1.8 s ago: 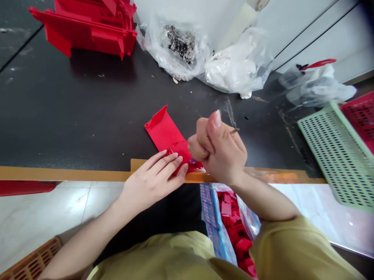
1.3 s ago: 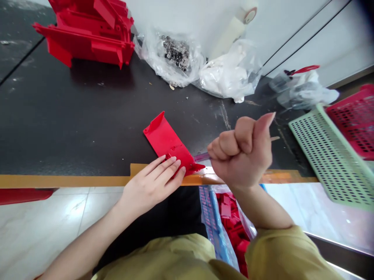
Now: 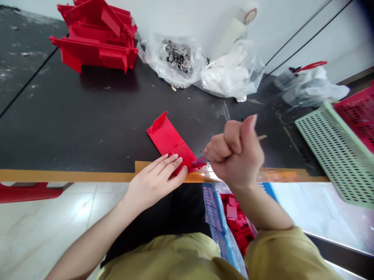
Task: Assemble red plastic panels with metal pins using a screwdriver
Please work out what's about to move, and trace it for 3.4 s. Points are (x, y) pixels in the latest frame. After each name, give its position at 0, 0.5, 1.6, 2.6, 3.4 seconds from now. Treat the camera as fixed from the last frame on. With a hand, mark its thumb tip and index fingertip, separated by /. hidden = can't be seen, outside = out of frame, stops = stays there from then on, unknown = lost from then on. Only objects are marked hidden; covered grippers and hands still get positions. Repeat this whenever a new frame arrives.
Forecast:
red plastic panel: (172, 143) (171, 142) (174, 145) (173, 141) (179, 146)
red and blue screwdriver: (221, 152) (213, 150) (227, 146) (206, 151) (246, 155)
left hand: (175, 173)/(184, 169) (176, 173)/(185, 169) (175, 177)/(186, 169) (175, 175)/(187, 169) (169, 174)/(193, 160)
right hand: (248, 112)/(236, 151) (231, 117)/(226, 156) (280, 96)/(238, 139) (202, 132)/(206, 165) (267, 115)/(251, 148)

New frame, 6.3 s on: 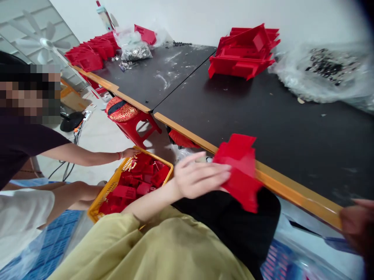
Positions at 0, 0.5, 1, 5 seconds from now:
red plastic panel: (240, 170) (145, 178) (142, 170) hidden
left hand: (222, 185)/(226, 175) (136, 167)/(133, 165) unknown

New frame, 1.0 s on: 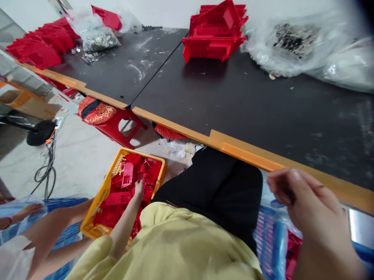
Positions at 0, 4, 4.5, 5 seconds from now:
right hand: (283, 171)/(266, 178) outside unknown

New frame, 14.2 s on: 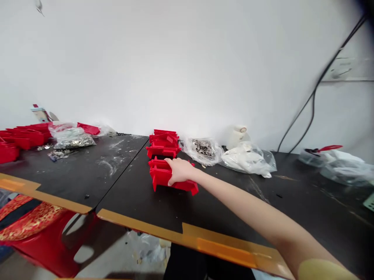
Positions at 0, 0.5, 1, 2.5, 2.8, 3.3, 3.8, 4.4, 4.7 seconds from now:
red and blue screwdriver: hidden hidden (191, 250) (251, 183) (249, 187) (248, 191) (251, 194) stops
bunch of red plastic panels: (172, 176) (162, 163) (162, 160) stops
red plastic panel: hidden hidden hidden (205, 200) (215, 202) (214, 202) (221, 208) (221, 211) (220, 212)
right hand: (169, 186)/(166, 160) (156, 165)/(157, 153) (202, 189)/(189, 192) (246, 183)/(244, 183) (245, 190)/(242, 185) (244, 187)/(240, 183) (211, 154)/(212, 153) (209, 150)/(210, 151) (217, 166)/(216, 165)

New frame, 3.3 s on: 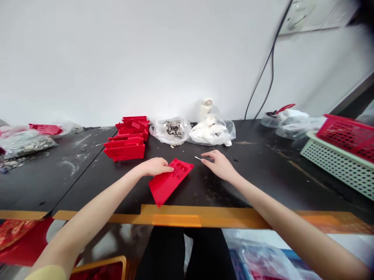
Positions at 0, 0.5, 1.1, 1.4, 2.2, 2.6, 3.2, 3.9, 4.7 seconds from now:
red plastic panel: (171, 180) (178, 183) (176, 187) (176, 187) (175, 189) (176, 189) stops
small metal pin: hidden hidden hidden (175, 146) (170, 162) stops
left hand: (177, 171)/(167, 175) (170, 163)/(164, 166) stops
right hand: (203, 159)/(202, 156) (178, 133)/(180, 132) (175, 130)/(177, 130) (174, 145)/(175, 144) (174, 162)/(170, 164) (174, 162)/(171, 164) (196, 132)/(199, 134) (213, 138)/(216, 138) (215, 139)/(219, 138)

